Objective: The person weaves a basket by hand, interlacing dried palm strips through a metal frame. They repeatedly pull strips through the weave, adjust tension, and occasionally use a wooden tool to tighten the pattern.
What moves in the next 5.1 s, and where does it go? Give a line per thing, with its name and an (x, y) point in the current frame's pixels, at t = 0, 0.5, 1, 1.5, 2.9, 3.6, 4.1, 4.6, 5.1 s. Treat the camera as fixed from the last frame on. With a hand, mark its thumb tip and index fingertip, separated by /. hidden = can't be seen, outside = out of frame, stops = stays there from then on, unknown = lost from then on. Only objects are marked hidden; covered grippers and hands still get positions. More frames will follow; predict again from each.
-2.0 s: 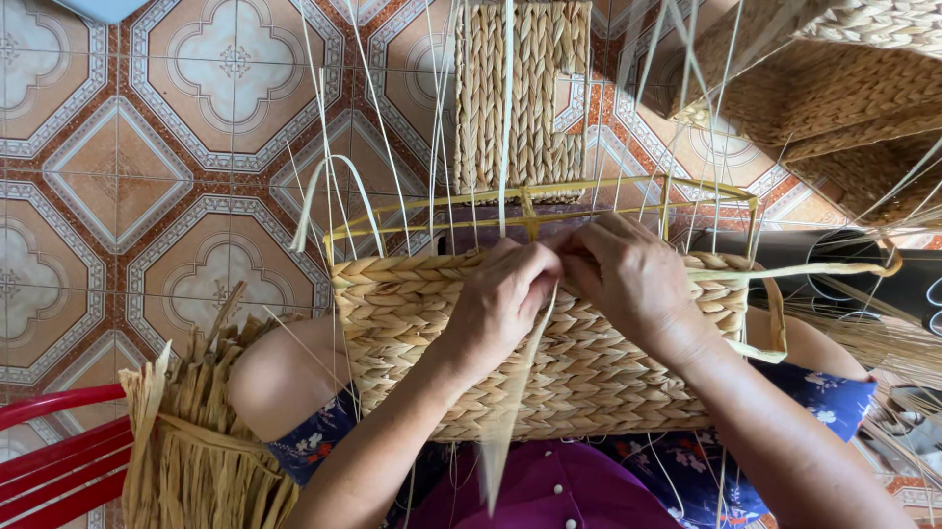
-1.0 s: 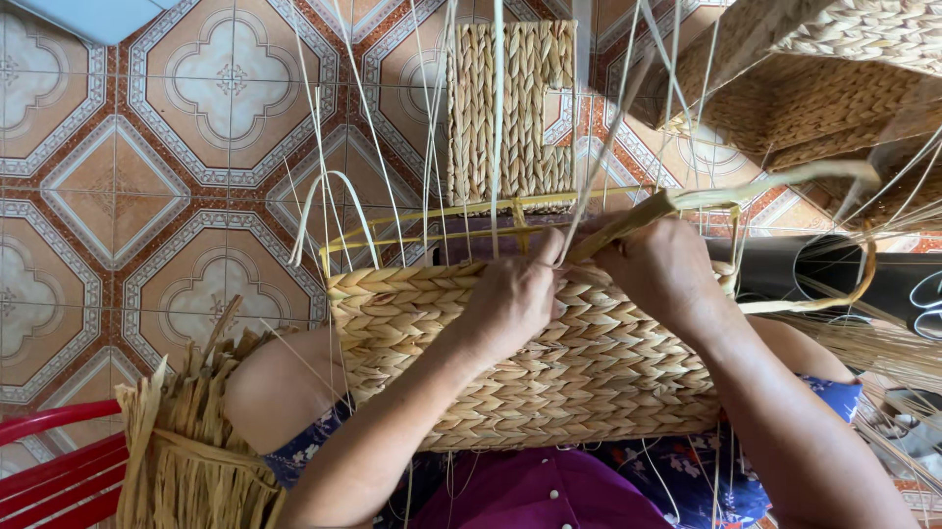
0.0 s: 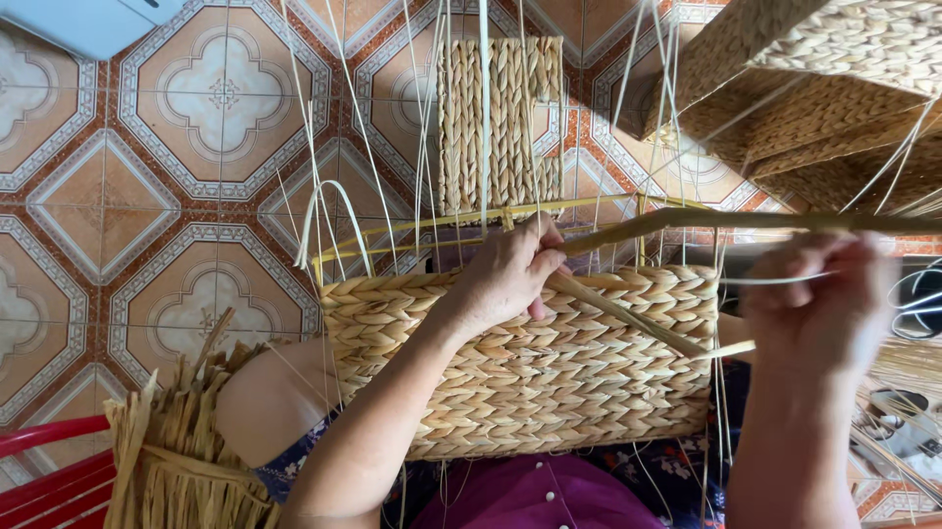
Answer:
long dried palm strip: (640, 320) (643, 274) (703, 256) (694, 208) (843, 282) (852, 283) (671, 316) (693, 321) (853, 339)
shorter dried palm strip: (706, 217) (642, 320) (602, 297) (747, 265) (633, 305) (713, 159) (724, 212) (667, 264) (715, 254)
left hand: (558, 249)/(556, 253) (569, 255)/(578, 257) (548, 262)/(551, 230) (578, 258)/(567, 262) (564, 239)/(563, 230) (581, 261)/(585, 247) (596, 254)/(595, 251) (610, 267)/(613, 263) (591, 259)/(579, 240)
right hand: (854, 236)/(815, 272) (664, 286)/(669, 263) (612, 320)/(635, 277) (615, 292)/(602, 273) (653, 278)/(665, 265) (632, 258)/(630, 242) (727, 225)/(701, 236) (697, 282)/(698, 252) (647, 301)/(658, 277)

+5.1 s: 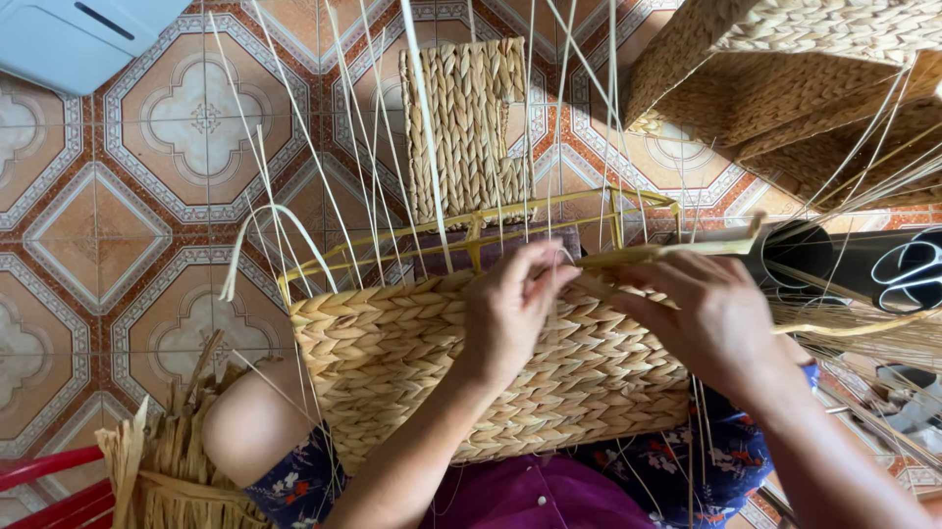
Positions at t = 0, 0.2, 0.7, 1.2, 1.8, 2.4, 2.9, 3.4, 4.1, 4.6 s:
long dried palm strip: (824, 329) (811, 322) (732, 170) (736, 174) (654, 264) (683, 255) (839, 276) (702, 321) (687, 278) (763, 225)
shorter dried palm strip: (684, 250) (679, 236) (755, 260) (666, 302) (675, 298) (702, 288) (725, 280) (671, 247) (686, 251) (685, 253)
left hand: (564, 262)/(551, 243) (581, 253)/(583, 246) (572, 252)/(573, 250) (586, 248)/(588, 248) (586, 240)/(591, 231) (631, 251)/(621, 251) (607, 265)/(620, 232) (628, 249)/(630, 249) (641, 269)/(648, 234) (626, 250)/(632, 230)
right hand: (620, 301)/(631, 276) (598, 289)/(602, 268) (625, 257)/(620, 244) (732, 229)/(713, 240) (697, 261)/(714, 258) (747, 270)/(748, 240) (653, 220)/(653, 214) (713, 254)/(706, 218) (711, 289)/(709, 271) (652, 244)/(647, 229)

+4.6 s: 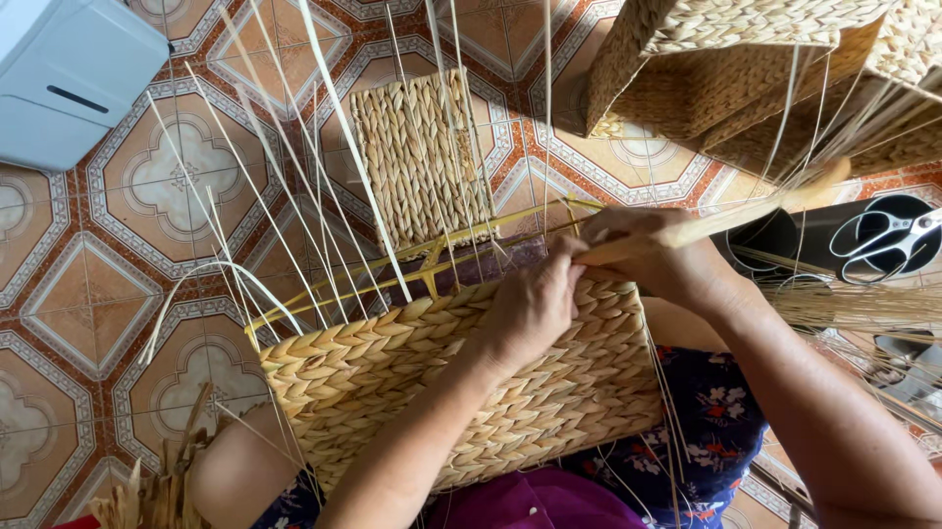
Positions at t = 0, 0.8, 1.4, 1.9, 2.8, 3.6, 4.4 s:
long dried palm strip: (714, 223) (644, 287) (663, 258) (747, 271) (676, 274) (691, 285) (691, 285)
shorter dried palm strip: (632, 262) (637, 263) (584, 213) (536, 167) (567, 154) (697, 242) (672, 230)
left hand: (579, 265)/(581, 245) (598, 243)/(605, 240) (620, 276)/(615, 254) (626, 291)/(607, 264) (617, 249)/(604, 244) (474, 304)/(486, 294) (475, 334)/(487, 325)
right hand: (602, 256)/(596, 242) (660, 262)/(654, 254) (712, 260)/(716, 234) (627, 267)/(608, 236) (637, 204)/(626, 197) (773, 184)/(762, 186) (786, 326)/(779, 312)

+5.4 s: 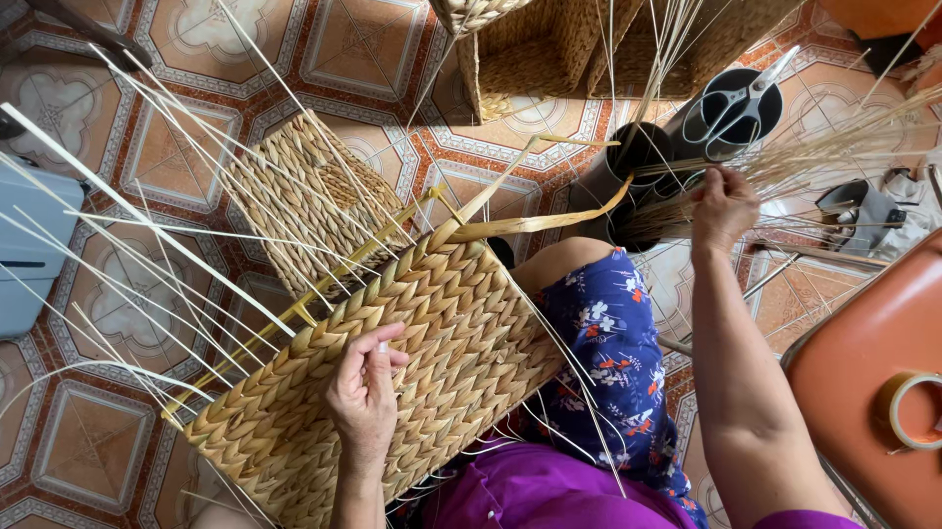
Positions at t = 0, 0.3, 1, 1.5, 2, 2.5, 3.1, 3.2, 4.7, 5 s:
woven basket on a yellow metal frame: (383, 375) (369, 380) (367, 384) (358, 387) (358, 387) (358, 387) (358, 387) (358, 387) (380, 385) (377, 389)
thin pale reed: hidden (736, 167) (595, 254) (407, 371) (468, 400) (436, 390) (482, 363) (505, 366) (490, 303) (485, 303)
left hand: (385, 343)/(396, 332) (396, 343)/(407, 332) (433, 338)/(438, 316) (455, 357)/(478, 331) (281, 366)/(285, 321) (333, 350)/(356, 318) (430, 325)/(454, 304) (476, 331)/(496, 308) (500, 359)/(512, 348) (479, 336)/(495, 326)
right hand: (712, 169)/(706, 170) (719, 175)/(707, 178) (737, 250)/(721, 234) (545, 367)/(536, 311) (611, 362)/(590, 352) (727, 170)/(725, 154) (712, 167)/(701, 170) (588, 274)/(572, 256) (486, 239)/(474, 239) (463, 255)/(451, 239)

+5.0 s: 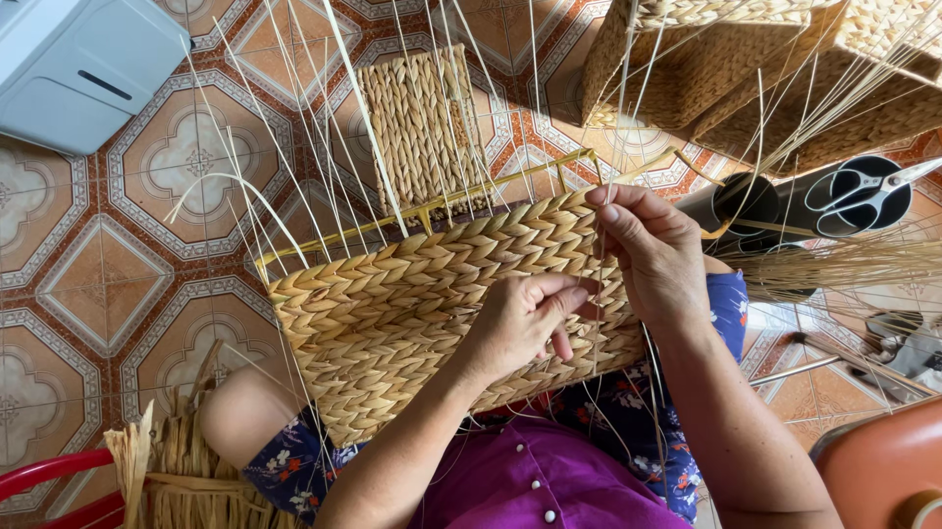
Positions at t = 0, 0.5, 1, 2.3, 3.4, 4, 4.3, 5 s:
long dried palm strip: (709, 234) (709, 234) (683, 216) (660, 172) (637, 185) (603, 179) (544, 31) (607, 45)
shorter dried palm strip: (640, 170) (640, 170) (640, 170) (635, 132) (718, 80) (578, 58) hidden hidden
thin pale reed: (602, 264) (597, 260) (881, 198) hidden hidden hidden hidden hidden
left hand: (583, 293)/(595, 292) (588, 286)/(602, 289) (620, 207)/(624, 189) (592, 151)/(627, 135) (583, 172)/(611, 136) (588, 170)/(582, 179) (582, 179)/(580, 176) (570, 160)/(562, 161)
right hand: (606, 211)/(597, 194) (610, 227)/(604, 223) (859, 234)/(859, 239) (611, 220)/(617, 215) (633, 166)/(641, 159) (623, 187)/(617, 175) (595, 182)/(594, 164) (594, 206)/(576, 185)

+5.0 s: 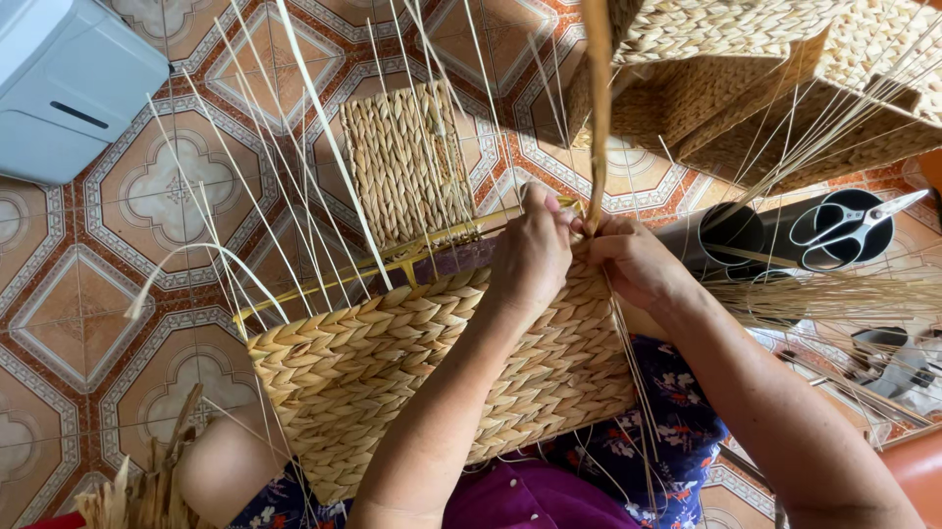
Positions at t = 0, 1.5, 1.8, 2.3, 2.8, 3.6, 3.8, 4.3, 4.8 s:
long dried palm strip: (599, 103) (529, 379) (570, 373) (563, 379) (427, 324) (558, 290) (304, 226) (290, 290) (290, 296)
shorter dried palm strip: hidden (425, 163) (567, 138) hidden hidden hidden hidden hidden (534, 132)
left hand: (561, 209)/(553, 209) (547, 240)/(549, 238) (586, 246)/(581, 237) (534, 309)/(495, 253) (447, 202)/(498, 215) (488, 274)/(465, 222) (453, 266)/(442, 252) (473, 259)/(468, 253) (528, 220)/(526, 219)
right hand: (587, 252)/(568, 230) (577, 221)/(577, 211) (576, 219)/(569, 210) (564, 223)/(564, 215) (544, 233)/(544, 221) (539, 234)/(538, 225) (538, 250)/(533, 234) (536, 256)/(532, 228) (547, 226)/(545, 222)

